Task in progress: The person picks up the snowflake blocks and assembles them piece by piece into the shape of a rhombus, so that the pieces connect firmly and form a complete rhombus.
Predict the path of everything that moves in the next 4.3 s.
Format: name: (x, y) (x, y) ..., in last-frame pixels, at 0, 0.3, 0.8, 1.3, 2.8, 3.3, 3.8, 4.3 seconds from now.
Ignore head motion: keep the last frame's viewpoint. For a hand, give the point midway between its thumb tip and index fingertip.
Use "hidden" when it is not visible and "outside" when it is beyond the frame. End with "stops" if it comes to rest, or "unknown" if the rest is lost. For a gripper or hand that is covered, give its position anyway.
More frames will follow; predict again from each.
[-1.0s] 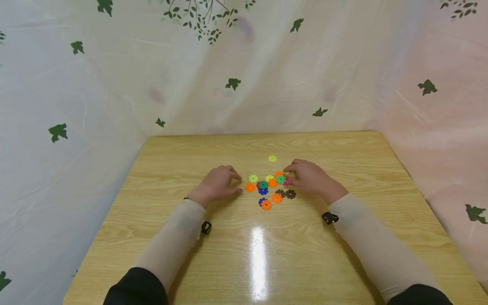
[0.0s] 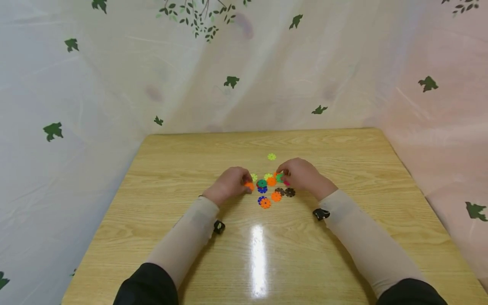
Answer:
orange snowflake block: (249, 186) (250, 184) (258, 180) (261, 182) (257, 180) (257, 181) (259, 183) (253, 194)
light green snowflake block: (279, 177) (278, 179) (270, 181) (269, 183) (264, 181) (265, 182) (266, 184) (262, 192)
orange snowflake block: (276, 197) (276, 197) (276, 197) (276, 197) (273, 181) (272, 180) (272, 180) (267, 187)
left hand: (252, 188) (252, 187) (258, 182) (262, 183) (258, 181) (259, 182) (261, 185) (264, 186)
right hand: (280, 176) (280, 180) (274, 181) stops

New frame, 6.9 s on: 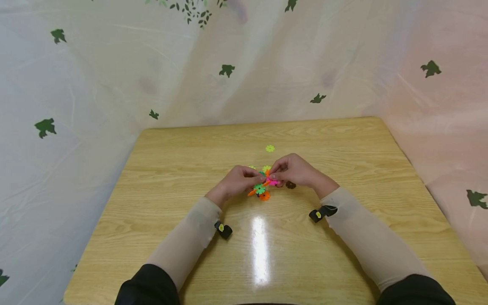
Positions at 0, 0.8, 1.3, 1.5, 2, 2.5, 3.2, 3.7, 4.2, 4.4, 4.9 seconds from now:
orange snowflake block: (252, 193) (254, 202) (253, 202) (253, 202) (252, 200) (253, 199) (254, 200) (258, 208) (261, 210) stops
light green snowflake block: (260, 189) (258, 194) (258, 195) (258, 194) (258, 193) (258, 193) (258, 194) (261, 199) stops
orange snowflake block: (265, 182) (264, 187) (263, 187) (263, 186) (263, 186) (263, 186) (263, 187) (262, 191) stops
brown snowflake block: (291, 185) (290, 183) (290, 182) (290, 181) (283, 177) (276, 179) (275, 179) (270, 179) stops
right hand: (270, 176) (290, 182) (291, 183) (291, 183) (286, 179) (277, 181) (274, 182) (273, 177) (280, 165) stops

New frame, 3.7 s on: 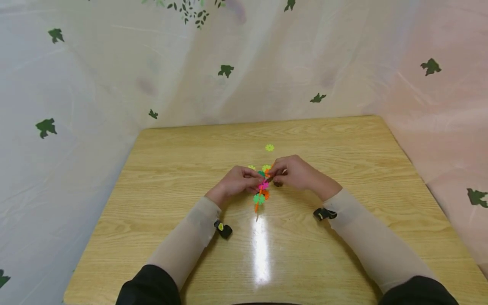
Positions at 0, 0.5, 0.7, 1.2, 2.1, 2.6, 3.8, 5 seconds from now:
orange snowflake block: (257, 208) (259, 210) (260, 209) (261, 210) (260, 211) (262, 212) (261, 221) (244, 215)
light green snowflake block: (259, 199) (261, 201) (261, 200) (262, 201) (262, 202) (263, 204) (261, 211) (247, 206)
orange snowflake block: (261, 191) (262, 193) (262, 192) (263, 193) (263, 193) (264, 195) (259, 203) (249, 198)
pink snowflake block: (264, 186) (264, 187) (264, 186) (264, 187) (265, 188) (265, 190) (257, 195) (253, 192)
brown snowflake block: (268, 180) (269, 181) (269, 180) (269, 180) (270, 181) (269, 183) (262, 188) (259, 188)
orange snowflake block: (276, 167) (276, 167) (276, 166) (278, 169) (277, 178) (277, 179) (267, 184) (266, 185)
right hand: (272, 177) (279, 165) (277, 167) (279, 168) (275, 173) (274, 174) (279, 182) (274, 179)

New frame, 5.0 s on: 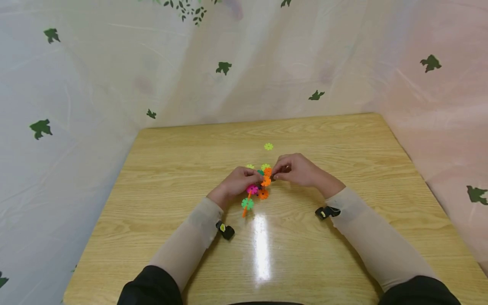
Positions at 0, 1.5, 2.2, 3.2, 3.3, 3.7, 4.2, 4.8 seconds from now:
orange snowflake block: (245, 213) (245, 212) (246, 208) (247, 211) (247, 211) (247, 211) (263, 221) (295, 215)
light green snowflake block: (247, 204) (247, 202) (246, 198) (248, 200) (248, 201) (247, 201) (262, 210) (285, 210)
orange snowflake block: (249, 196) (250, 195) (247, 191) (249, 193) (249, 193) (250, 194) (260, 203) (277, 206)
pink snowflake block: (253, 190) (253, 189) (250, 185) (252, 186) (252, 186) (253, 187) (257, 194) (270, 203)
brown snowflake block: (259, 186) (259, 185) (256, 180) (258, 181) (258, 181) (259, 182) (262, 188) (266, 195)
brown snowflake block: (274, 175) (272, 174) (266, 168) (268, 171) (269, 171) (270, 171) (271, 175) (264, 180)
right hand: (274, 176) (273, 176) (271, 168) (276, 162) (276, 162) (276, 164) (274, 165) (266, 164)

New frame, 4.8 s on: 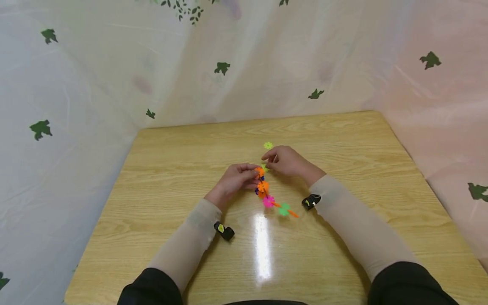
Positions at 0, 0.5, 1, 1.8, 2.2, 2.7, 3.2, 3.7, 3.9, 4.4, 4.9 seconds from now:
orange snowflake block: (294, 213) (296, 207) (297, 205) (298, 204) (300, 203) (303, 200) (299, 204) (292, 206) (293, 206) (295, 199) (297, 197)
light green snowflake block: (284, 209) (286, 203) (287, 203) (288, 201) (291, 200) (293, 199) (289, 202) (283, 202) (283, 203) (285, 198) (288, 195)
orange snowflake block: (276, 205) (278, 201) (279, 201) (281, 199) (282, 198) (285, 198) (282, 201) (274, 201) (275, 201) (277, 196) (279, 194)
orange snowflake block: (260, 172) (255, 171) (255, 172) (255, 172) (257, 172) (258, 173) (255, 175) (250, 174) (250, 174) (252, 171) (253, 169)
yellow snowflake block: (265, 167) (266, 170) (268, 171) (266, 171) (264, 172) (262, 173) (258, 174) (257, 174) (257, 174) (258, 170) (259, 169)
dark green snowflake block: (259, 173) (259, 173) (259, 173) (259, 173) (259, 173) (259, 173) (259, 173) (259, 173) (259, 170) (268, 167) (268, 168)
right hand: (265, 163) (268, 171) (270, 172) (269, 171) (266, 173) (266, 175) (262, 177) (260, 171) (260, 173) (270, 168) (272, 167)

